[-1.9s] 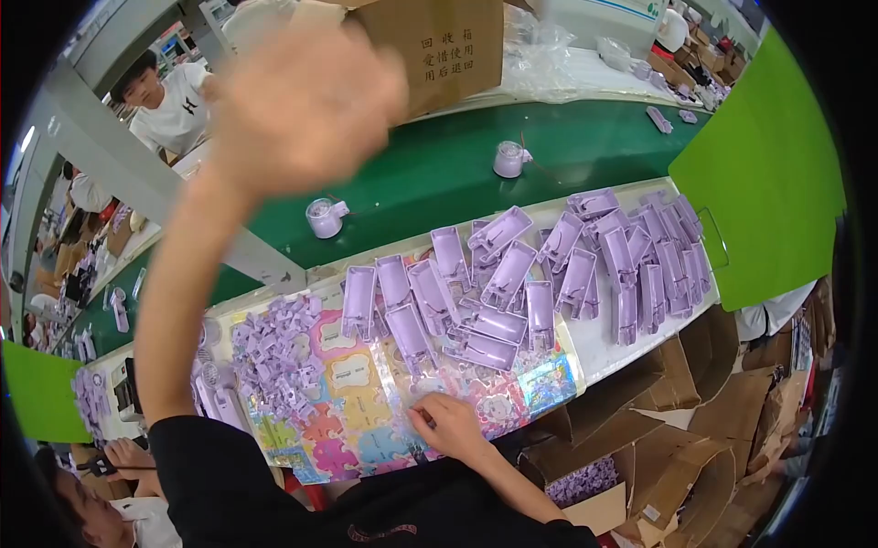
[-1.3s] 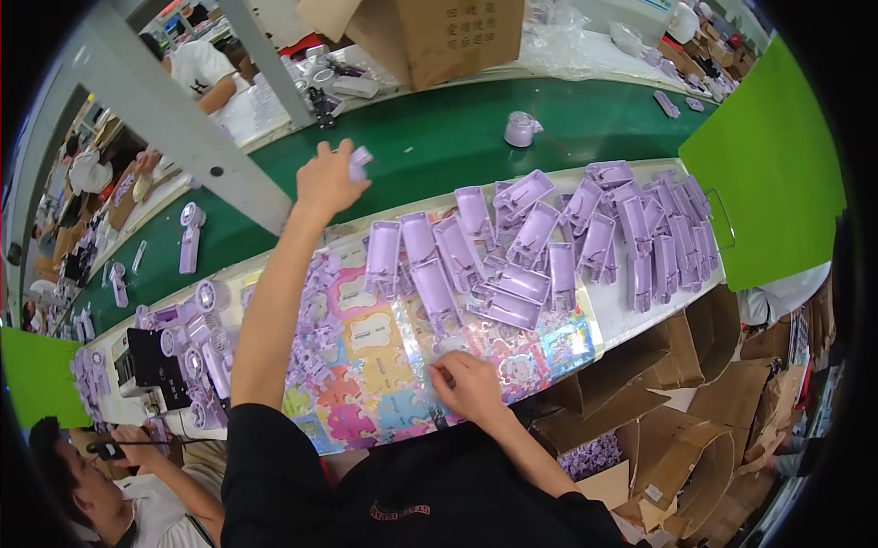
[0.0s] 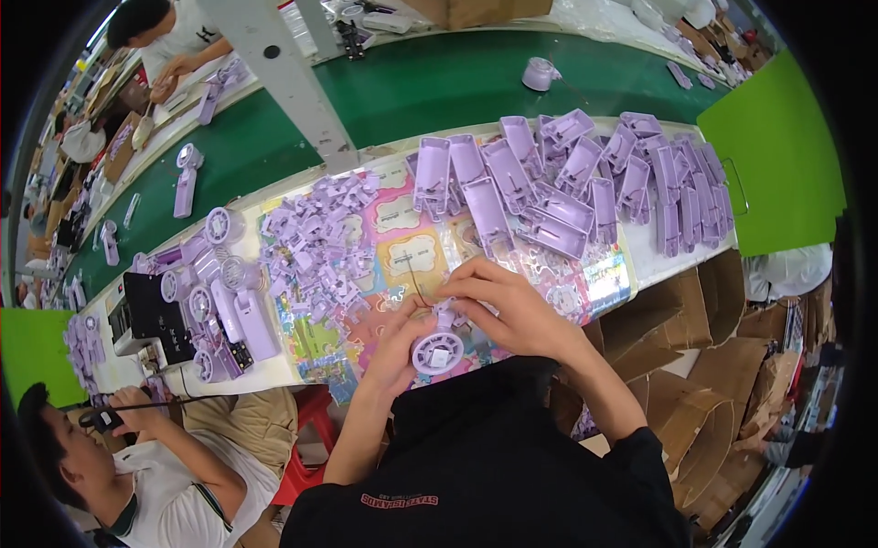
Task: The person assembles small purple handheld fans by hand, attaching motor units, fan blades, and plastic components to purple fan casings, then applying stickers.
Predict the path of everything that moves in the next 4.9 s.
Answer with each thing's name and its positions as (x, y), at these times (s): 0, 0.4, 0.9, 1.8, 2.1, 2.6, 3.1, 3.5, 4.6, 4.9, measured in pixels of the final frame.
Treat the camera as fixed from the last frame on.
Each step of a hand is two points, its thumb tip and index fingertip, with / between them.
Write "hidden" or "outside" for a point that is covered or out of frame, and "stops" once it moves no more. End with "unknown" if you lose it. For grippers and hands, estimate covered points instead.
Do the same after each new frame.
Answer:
round purple fan head with wires: (438, 352) (441, 354) (450, 333) (468, 309) (519, 307) (523, 298) (529, 295) (527, 286) (495, 263) (496, 267)
purple fan handle casing: (432, 171) (432, 171) (432, 171) (432, 171) (432, 171) (445, 228) (461, 286) (447, 277) (424, 265) (425, 270)
small purple plastic clip: (447, 310) (457, 314) (468, 303) (480, 279) (538, 281) hidden hidden hidden hidden hidden
left hand: (430, 314)/(438, 300) (424, 299)/(446, 304) (457, 308)/(457, 301) (455, 298)/(458, 275) (406, 200)/(455, 164) (418, 245)/(436, 198) (456, 310)/(474, 264) (466, 296)/(470, 260) (443, 279)/(442, 245) (444, 292)/(438, 244)
right hand: (463, 308)/(445, 294) (466, 319)/(455, 298) (469, 314)/(468, 288) (453, 355)/(480, 289) (489, 326)/(514, 274) (499, 317)/(537, 265) (515, 310)/(522, 260) (513, 300)/(517, 246) (489, 275)/(484, 224) (497, 275)/(483, 226)

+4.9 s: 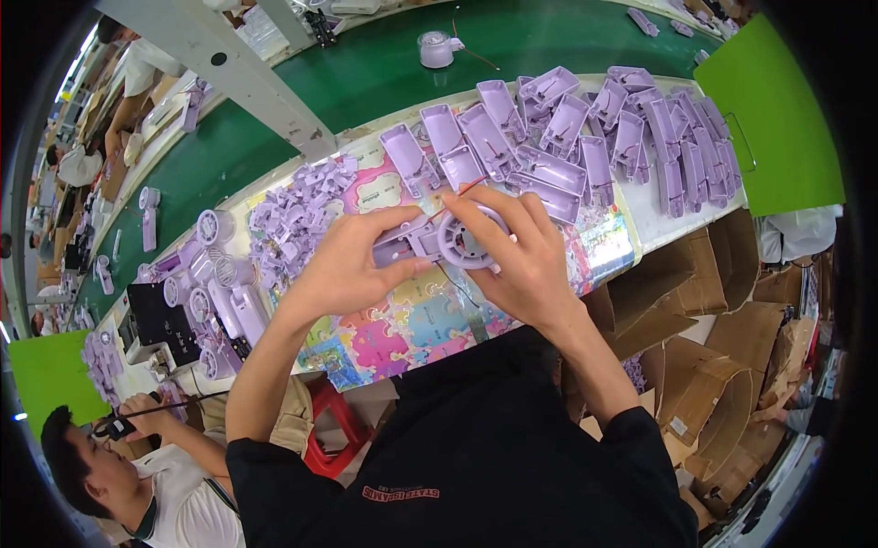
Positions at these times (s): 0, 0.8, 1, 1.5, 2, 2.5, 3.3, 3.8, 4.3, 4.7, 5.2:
round purple fan head with wires: (471, 237) (399, 62) (384, 30) (345, 46) (297, 71) stops
round purple fan head with wires: (435, 51) (435, 51) (435, 51) (435, 51) (402, 38) (321, 269) (425, 306) (436, 313) (457, 309) stops
purple fan handle casing: (402, 247) (362, 130) (367, 88) (319, 108) stops
small purple plastic clip: hidden hidden hidden hidden hidden (396, 241) (498, 256) (474, 297) (478, 278) (470, 274) (468, 284)
left hand: (423, 267)/(416, 219) (375, 119)/(367, 101) (370, 66)/(355, 68) (354, 57)/(348, 33) (400, 41)/(404, 31) (297, 263)/(320, 228) (412, 280)/(436, 272) (425, 286)/(445, 279) (439, 299)/(453, 273) (455, 283)/(451, 269) (443, 286)/(447, 282)
right hand: (478, 245)/(451, 195) (353, 293)/(342, 263) (354, 281)/(344, 263) (351, 292)/(339, 270) (354, 283)/(346, 258) (391, 254)/(396, 236) (504, 278)/(494, 231) (488, 316)/(454, 282) (478, 289)/(473, 264) (468, 288)/(469, 269) (467, 301)/(476, 286)

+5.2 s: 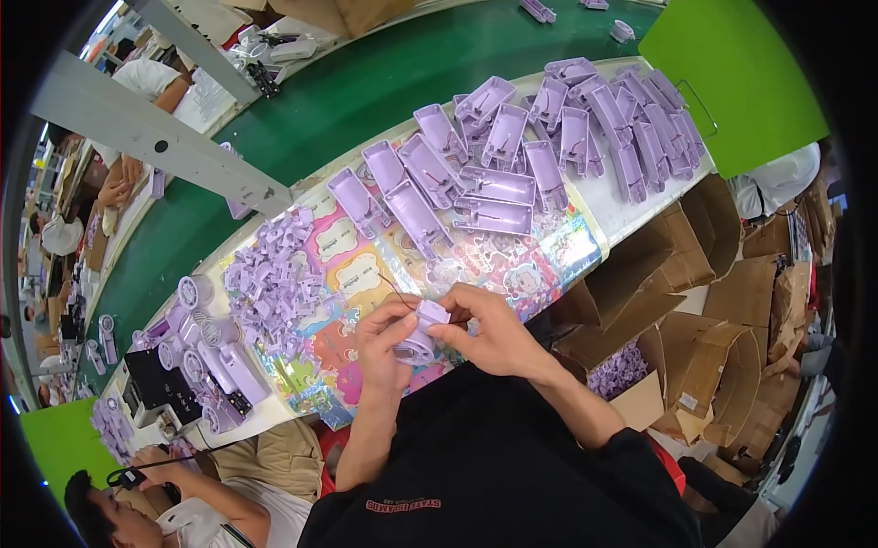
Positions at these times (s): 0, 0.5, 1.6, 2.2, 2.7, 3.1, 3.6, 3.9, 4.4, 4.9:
round purple fan head with wires: (416, 341) (478, 305) (483, 306) (477, 288) (467, 274) (338, 84) (307, 95) (297, 99) stops
purple fan handle casing: (417, 216) (416, 213) (389, 294) (429, 306) (412, 284) (325, 143) (317, 137) (305, 140) stops
small purple plastic clip: (432, 314) (487, 268) (454, 296) hidden hidden hidden hidden hidden hidden hidden
left hand: (409, 320)/(412, 315) (405, 238)/(439, 211) (398, 318)/(393, 266) (438, 332)/(434, 285) (435, 301)/(432, 267) (321, 115)/(322, 116) (303, 115)/(286, 119) (356, 243)/(347, 236) (332, 334)/(285, 314) (324, 331)/(290, 309)
right hand: (433, 331)/(441, 315) (488, 267)/(496, 271) (478, 332)/(468, 293) (488, 316)/(453, 300) (471, 295)/(452, 258) (457, 276)/(460, 271) (464, 273)/(465, 268) (468, 264)/(470, 261) (467, 261)/(471, 259) (469, 257)/(473, 254)

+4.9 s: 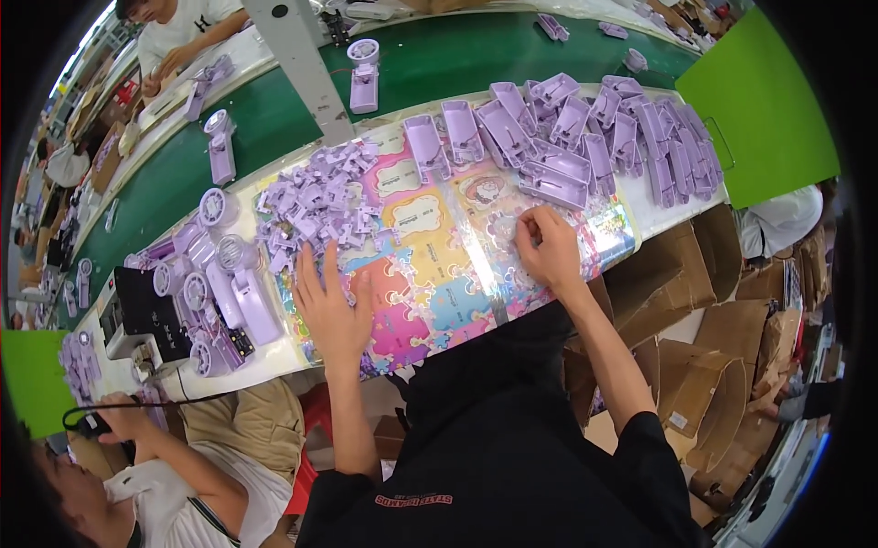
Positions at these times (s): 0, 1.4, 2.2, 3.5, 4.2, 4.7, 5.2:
left hand: (360, 274)/(330, 243) (338, 285)/(322, 263) (347, 280)/(326, 260) (343, 290)/(323, 273) stops
right hand: (522, 226)/(527, 224) (435, 245)/(443, 237) (418, 232)/(435, 235) (416, 264)/(395, 245) (413, 257)/(400, 241) (408, 248)/(406, 235) (415, 249)/(410, 238)

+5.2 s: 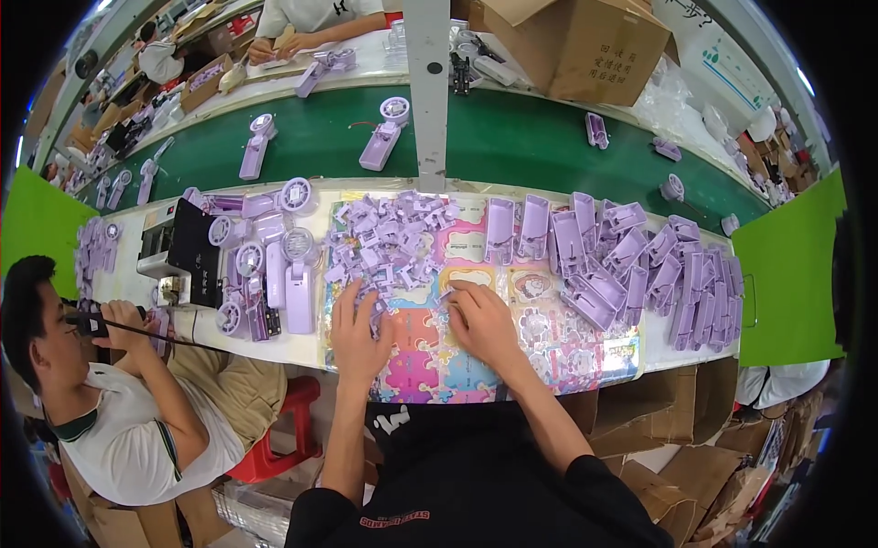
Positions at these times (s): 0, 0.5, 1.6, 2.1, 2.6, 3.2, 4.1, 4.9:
small purple plastic clip: (447, 297) (448, 297) (453, 307) (453, 307) (453, 308) (452, 309) (452, 310) (409, 297)
left hand: (382, 316)/(373, 294) (382, 315)/(373, 294) (385, 316)/(376, 294) (384, 315)/(375, 294) (385, 317)/(375, 295) (385, 316)/(376, 294) (383, 316)/(374, 294) (392, 267)/(388, 248)

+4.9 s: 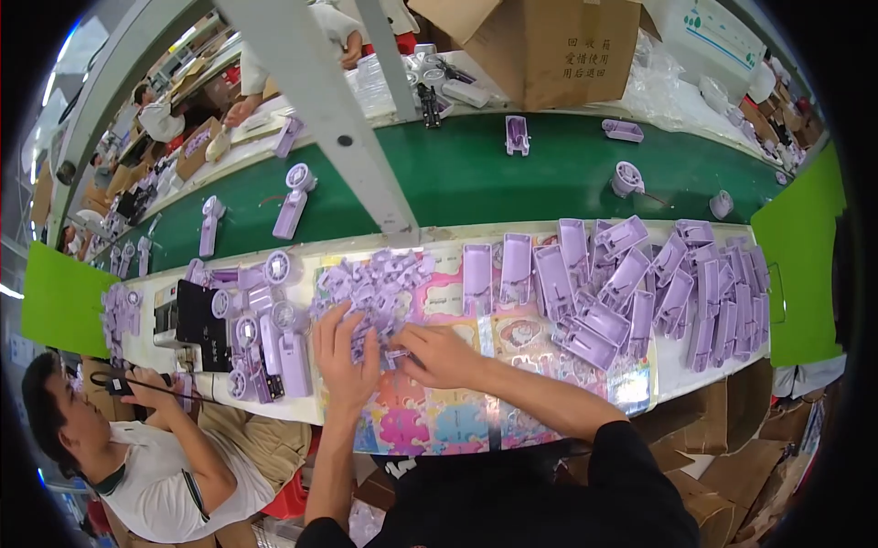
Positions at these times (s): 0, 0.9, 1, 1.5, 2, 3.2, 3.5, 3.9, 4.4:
purple handle casing with dark purple interior: (516, 134) (514, 146) (516, 158) (522, 254) (508, 242) stops
round purple fan head with wires: (627, 178) (627, 178) (627, 178) (627, 178) (607, 171) (387, 423) (412, 447) (436, 437) (460, 445)
small purple plastic clip: (392, 355) hidden hidden hidden hidden (431, 409) (449, 410) (472, 420) (491, 426)
left hand: (368, 331)/(359, 315) (508, 161)/(510, 132) (509, 172)/(514, 143) (531, 268)/(523, 240) (594, 194)/(604, 173) (414, 431)/(407, 390) (436, 442)/(431, 411) (457, 427)/(453, 404) (475, 425)/(475, 420)
right hand: (406, 361)/(396, 347) (398, 364)/(393, 350) (396, 365)/(391, 351) (390, 367)/(380, 343) (391, 375)/(386, 357) (440, 420)/(423, 399) (450, 425)/(448, 405) (470, 432)/(470, 407) (484, 440)/(485, 416)

